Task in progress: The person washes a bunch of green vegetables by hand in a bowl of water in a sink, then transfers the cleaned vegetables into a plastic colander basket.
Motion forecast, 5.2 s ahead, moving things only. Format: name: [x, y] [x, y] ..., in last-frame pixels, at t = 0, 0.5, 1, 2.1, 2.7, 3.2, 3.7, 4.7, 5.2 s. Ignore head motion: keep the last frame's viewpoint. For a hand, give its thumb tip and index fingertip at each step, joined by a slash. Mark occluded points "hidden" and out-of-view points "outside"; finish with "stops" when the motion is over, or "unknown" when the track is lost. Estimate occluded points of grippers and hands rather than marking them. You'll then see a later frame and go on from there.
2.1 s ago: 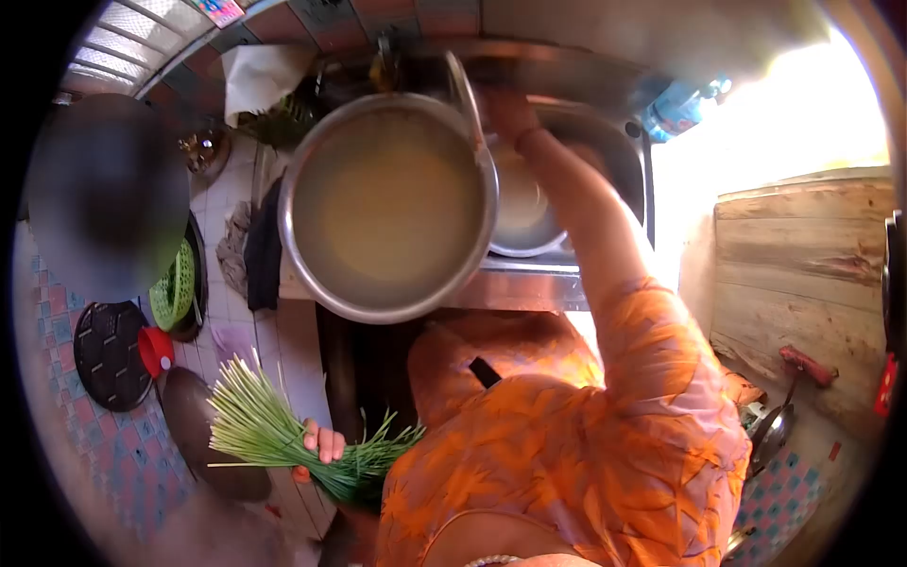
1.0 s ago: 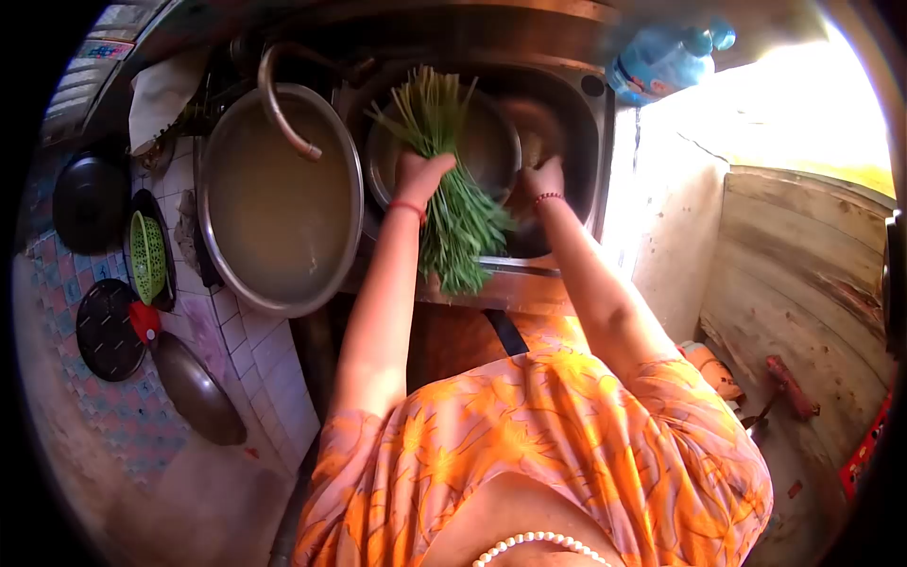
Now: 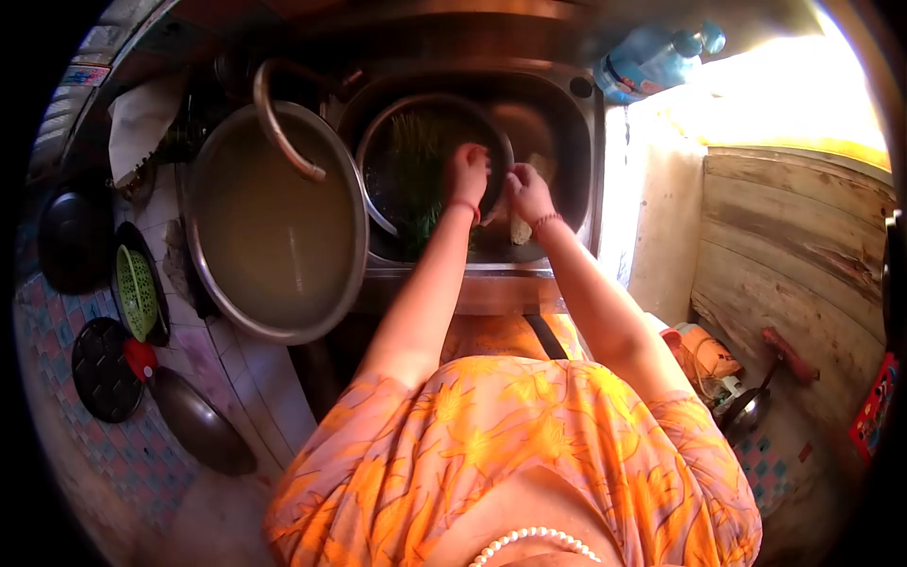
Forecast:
bunch of green chives: [419, 177] [419, 177] [419, 177] [419, 177] [459, 171] [480, 146] [472, 156] [473, 155] [452, 165]
left hand: [479, 151]/[472, 144] [537, 155]/[535, 147] [548, 121]/[549, 131] [508, 144]/[487, 130] [438, 171]/[441, 166] [404, 174]/[408, 175] [400, 147]/[409, 135] [418, 165]/[415, 174] [403, 154]/[419, 159]
right hand: [517, 172]/[518, 166] [549, 139]/[526, 131] [554, 136]/[533, 135] [516, 144]/[503, 141] [411, 144]/[409, 123] [410, 166]/[404, 147] [389, 153]/[385, 136] [424, 140]/[417, 123] [420, 132]/[429, 112]

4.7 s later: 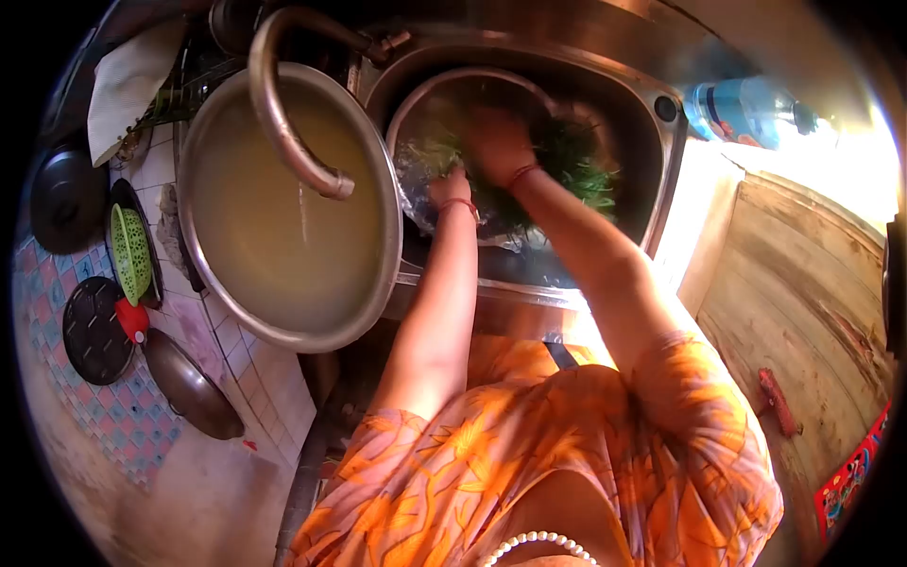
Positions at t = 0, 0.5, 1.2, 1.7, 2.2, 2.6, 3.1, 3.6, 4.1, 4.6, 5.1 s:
bunch of green chives: [524, 170] [498, 178] [477, 164] [474, 153] [484, 146] [489, 144] [481, 165] [567, 235] [486, 159] [482, 180] [487, 182]
left hand: [455, 164]/[450, 172] [440, 150]/[457, 156] [464, 140]/[441, 139] [430, 146]/[434, 144] [420, 156]/[427, 158] [415, 166]/[430, 164] [454, 132]/[452, 130] [584, 236]/[535, 183] [457, 146]/[435, 159] [435, 105]/[435, 106] [442, 109]/[444, 108]
right hand: [469, 141]/[463, 119] [465, 131]/[477, 107] [486, 141]/[493, 110] [477, 152]/[475, 119] [471, 167]/[460, 143] [465, 186]/[448, 162] [464, 154]/[465, 120] [540, 239]/[507, 123] [497, 141]/[509, 104] [451, 103]/[461, 89] [454, 105]/[462, 109]

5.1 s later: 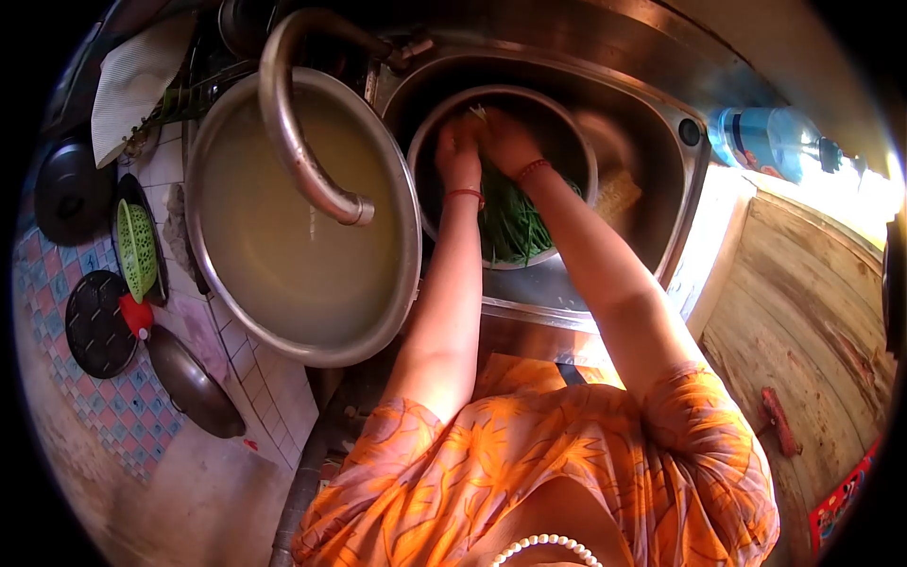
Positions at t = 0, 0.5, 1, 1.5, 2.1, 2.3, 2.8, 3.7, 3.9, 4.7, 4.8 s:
bunch of green chives: [507, 201] [504, 192] [504, 189] [559, 281] [430, 510] [464, 533] [381, 538] [441, 519] [426, 507] [352, 524] [368, 517]
beige loofah sponge: [616, 196] [616, 196] [616, 196] [613, 187] [610, 179] [609, 176] hidden hidden hidden [523, 143] [512, 137]
left hand: [462, 121]/[464, 119] [476, 146]/[455, 130] [501, 155]/[494, 146] [613, 324]/[591, 205] [509, 532]/[355, 535] [516, 548]/[376, 560] outside/[214, 496] outside/[248, 548] outside/[224, 542] outside/[140, 550] outside/[165, 561]
right hand: [475, 118]/[482, 121] [498, 151]/[508, 120] [490, 173]/[491, 141] [571, 356]/[591, 187] [603, 205]/[612, 187] [593, 190]/[604, 189] [516, 182]/[511, 150] [489, 174]/[488, 145] [489, 182]/[485, 155] [536, 154]/[533, 122] [512, 165]/[506, 135]

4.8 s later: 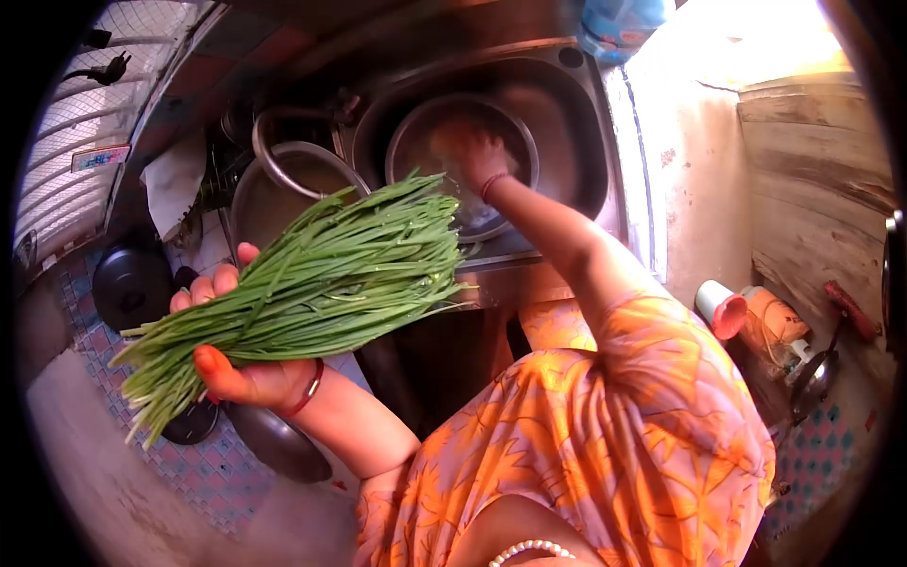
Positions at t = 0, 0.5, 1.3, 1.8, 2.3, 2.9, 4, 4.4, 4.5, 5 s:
bunch of green chives: [295, 295] [249, 389] [292, 384] [295, 354] [322, 341] [316, 344] [215, 322] [230, 334] [230, 342] [235, 350]
small steel bowl: [462, 164] [462, 164] [462, 164] [462, 164] [462, 164] [462, 164] [451, 164] [456, 164] [461, 172] [443, 163]
beige loofah sponge: [453, 142] [462, 99] [566, 142] [519, 49] [122, 138] [194, 166] [183, 201] stops
left hand: [199, 362]/[190, 302] [220, 379]/[194, 323] [311, 365]/[281, 323] [304, 370]/[279, 323] [318, 356]/[293, 307] [311, 367]/[303, 327] [180, 306]/[186, 246] [188, 321]/[193, 259] [195, 325]/[189, 266] [201, 332]/[185, 280]
right hand: [462, 161]/[447, 143] [467, 113]/[451, 73] [578, 129]/[566, 117] [562, 81]/[551, 51] [155, 103]/[129, 115] [203, 154]/[186, 137] [499, 194]/[498, 190] [515, 188]/[512, 182] [515, 189]/[513, 185] [575, 129]/[559, 77]

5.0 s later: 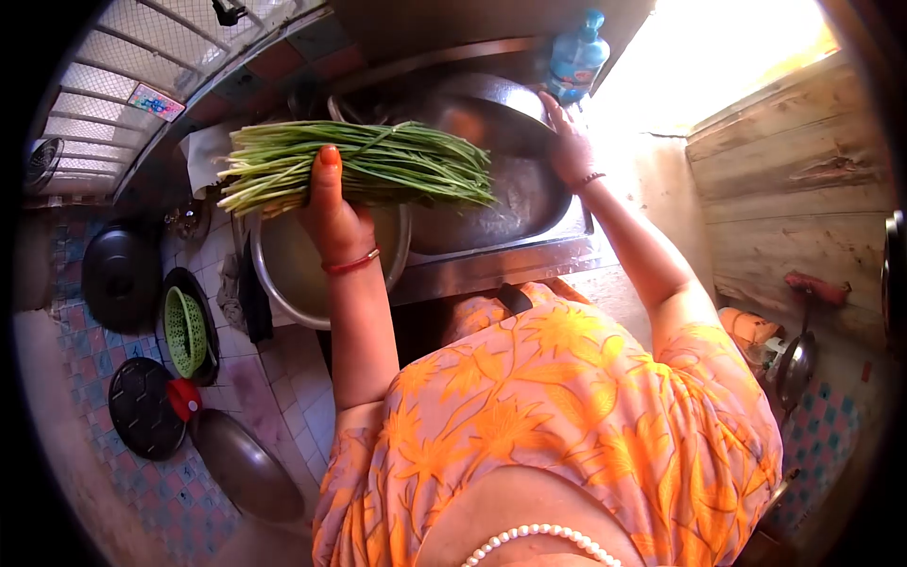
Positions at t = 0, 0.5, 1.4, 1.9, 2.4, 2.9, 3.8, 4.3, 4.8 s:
bunch of green chives: [354, 166] [393, 144] [466, 179] stops
small steel bowl: [482, 130] [498, 153] [472, 183] [469, 185] [458, 174] stops
large steel basin: [329, 234] [329, 234] [329, 234] [329, 234] [342, 235] [332, 254] [360, 244] stops
left hand: [325, 153]/[312, 133] [384, 129]/[359, 115] [421, 231]/[422, 221] [251, 303]/[248, 299] [262, 262]/[272, 260] [249, 297]/[256, 295] [274, 302]/[283, 305] [275, 297]/[286, 302] [275, 294]/[283, 296]
right hand: [556, 130]/[546, 95] [560, 164]/[562, 130] [515, 194]/[506, 195] [516, 181]/[520, 170] [408, 183]/[405, 181] [404, 185]/[399, 185] [426, 162]/[426, 161] stops

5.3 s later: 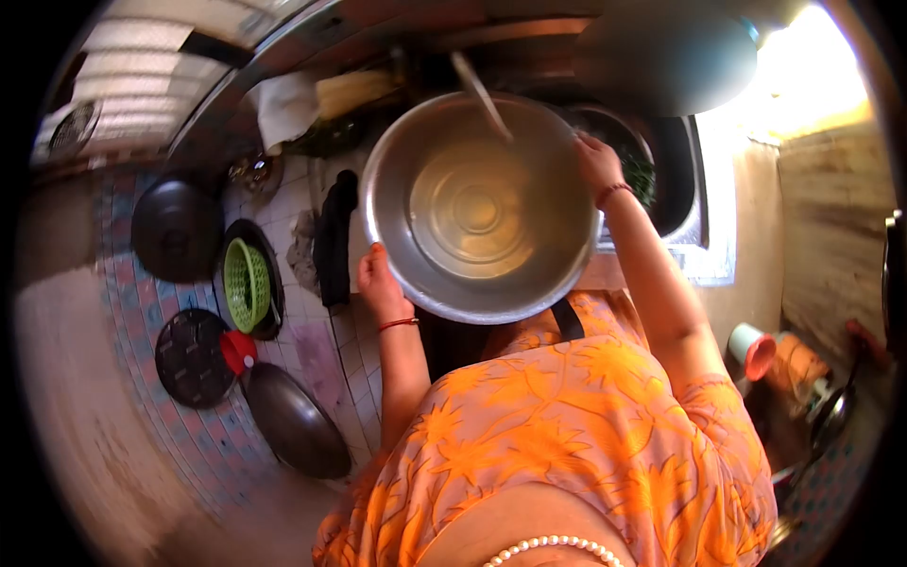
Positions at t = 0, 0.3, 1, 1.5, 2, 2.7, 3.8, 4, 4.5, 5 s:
bunch of green chives: [635, 173] [635, 173] [635, 173] [635, 173] [587, 166] [582, 159] [610, 168] [613, 163] [603, 169] [607, 161]
large steel basin: [479, 208] [476, 208] [450, 206] stops
left hand: [374, 245]/[383, 254] [376, 247]/[385, 253] [352, 218]/[357, 236] [336, 219]/[330, 215] [603, 213]/[600, 202] [548, 156]/[559, 153] [537, 184]/[546, 179] [541, 183]/[546, 181] [548, 165]/[554, 162] [537, 157]/[552, 146]
right hand: [574, 138]/[575, 134] [571, 140]/[566, 136] [549, 179]/[546, 167] [576, 191]/[566, 181] [593, 190]/[577, 171] [571, 132]/[573, 124] [567, 176]/[555, 168] [565, 173]/[556, 158] [557, 149]/[557, 143] [550, 168]/[546, 158]

